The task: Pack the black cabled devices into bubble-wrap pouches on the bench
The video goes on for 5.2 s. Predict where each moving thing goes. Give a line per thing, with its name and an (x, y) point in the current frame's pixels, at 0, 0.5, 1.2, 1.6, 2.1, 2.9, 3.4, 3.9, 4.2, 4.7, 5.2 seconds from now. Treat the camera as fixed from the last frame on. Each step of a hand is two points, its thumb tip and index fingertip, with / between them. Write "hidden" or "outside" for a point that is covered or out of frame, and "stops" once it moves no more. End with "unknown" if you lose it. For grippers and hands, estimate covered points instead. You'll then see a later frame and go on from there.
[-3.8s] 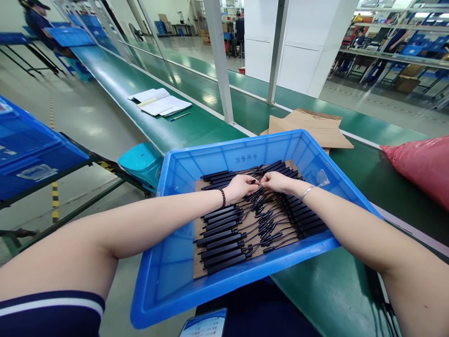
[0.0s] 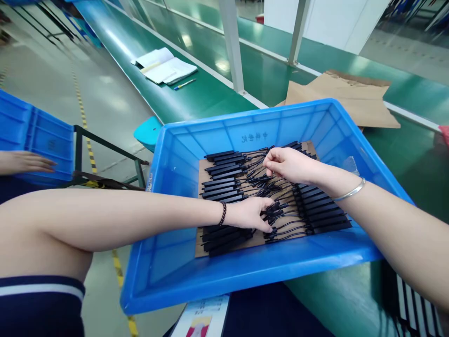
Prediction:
left hand: (272, 231)/(271, 221) (275, 215)/(269, 205) (272, 198)/(274, 197) (274, 194)/(273, 199) (274, 201)/(276, 203) (272, 203)/(271, 195) (270, 200)/(269, 195) (269, 198)/(267, 196) (270, 199)/(268, 198) (272, 203)/(272, 200) (269, 206)/(268, 200)
right hand: (267, 166)/(266, 169) (279, 186)/(279, 188) (277, 190)/(274, 188) (275, 192)/(276, 192) (278, 198)/(278, 199) (272, 182)/(277, 190) (278, 194)/(271, 191) (272, 196)/(272, 194) (273, 198)/(274, 197) (275, 201)/(276, 202) (273, 191)/(275, 193)

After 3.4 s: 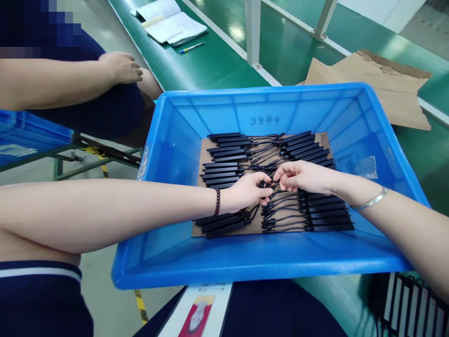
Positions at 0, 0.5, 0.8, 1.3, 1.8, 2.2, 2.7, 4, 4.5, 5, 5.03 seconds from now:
left hand: (273, 192)/(273, 187) (273, 190)/(271, 188) (273, 191)/(271, 190) (275, 196)/(276, 192) (271, 197)/(271, 191) (273, 198)/(270, 192) (271, 193)/(270, 191) (273, 195)/(271, 196) (271, 201)/(272, 201) stops
right hand: (283, 187)/(276, 183) (276, 189)/(276, 186) (277, 191)/(278, 190) (279, 194)/(280, 195) (278, 183)/(280, 186) (278, 185)/(274, 186) (276, 188)/(273, 186) (278, 195)/(277, 195) (277, 199)/(277, 199) (280, 195)/(279, 199) (281, 193)/(280, 197)

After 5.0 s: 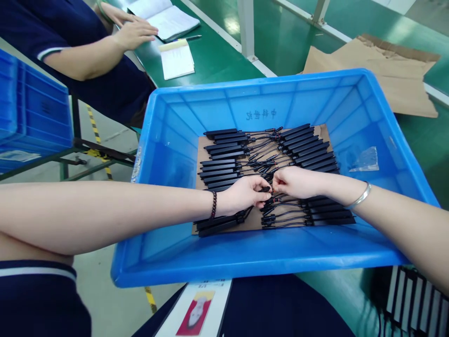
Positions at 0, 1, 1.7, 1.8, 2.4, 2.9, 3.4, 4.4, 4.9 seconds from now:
left hand: (271, 196)/(271, 194) (270, 190)/(268, 190) (269, 193)/(265, 192) (269, 194)/(265, 193) (274, 199)/(267, 194) (273, 191)/(267, 188) (272, 185)/(268, 189) (275, 188)/(273, 189) (269, 188)/(271, 188)
right hand: (280, 188)/(279, 193) (273, 186)/(273, 189) (272, 186)/(273, 191) (272, 187)/(273, 191) (274, 188)/(273, 191) (277, 184)/(277, 187) (273, 183)/(273, 184) (277, 181)/(274, 185) (282, 168)/(277, 172)

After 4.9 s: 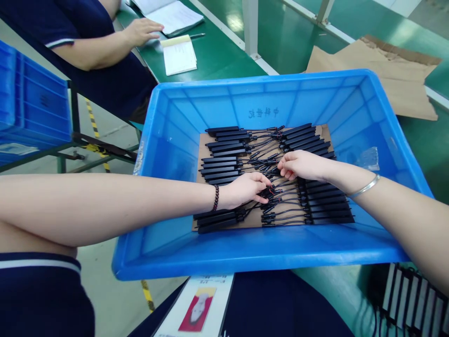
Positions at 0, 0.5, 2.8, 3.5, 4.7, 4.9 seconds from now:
black cabled device: hidden hidden (313, 231) (318, 224) (315, 225) (314, 221)
left hand: (270, 186)/(272, 186) (267, 221)/(270, 196) (326, 228)/(305, 218) (298, 201)/(297, 193) (300, 203)/(298, 203) (299, 206)/(299, 205)
right hand: (283, 166)/(279, 170) (284, 160)/(283, 166) (301, 169)/(302, 176) (310, 197)/(301, 197) (304, 200)/(303, 199) (306, 203)/(303, 202)

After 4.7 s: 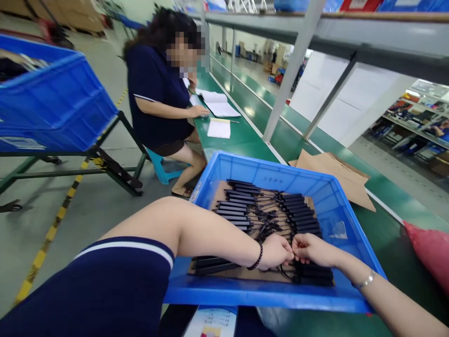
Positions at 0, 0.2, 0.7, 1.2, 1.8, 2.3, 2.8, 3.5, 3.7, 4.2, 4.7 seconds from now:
right hand: (295, 253)/(294, 252) (296, 256)/(294, 255) (298, 243)/(296, 246) (298, 243)/(296, 246) (301, 239)/(295, 238) (297, 243)/(295, 244) (299, 251)/(298, 252) (297, 246)/(296, 251) (302, 244)/(296, 246) (294, 238)/(301, 248) (298, 235)/(294, 231)

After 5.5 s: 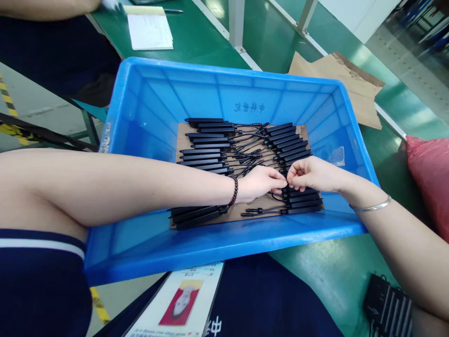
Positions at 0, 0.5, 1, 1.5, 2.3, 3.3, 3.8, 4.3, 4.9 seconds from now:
left hand: (287, 185)/(287, 184) (288, 189)/(288, 186) (282, 191)/(284, 191) (259, 195)/(261, 197) (285, 183)/(286, 173) (285, 189)/(288, 186) (282, 183)/(282, 183) (262, 198)/(263, 201) (266, 194)/(266, 192)
right hand: (292, 185)/(291, 184) (294, 189)/(294, 191) (294, 180)/(289, 182) (287, 178)/(291, 184) (290, 173)/(291, 173) (291, 189)/(292, 190) (291, 181)/(289, 178) (285, 170)/(291, 179) (297, 176)/(289, 173)

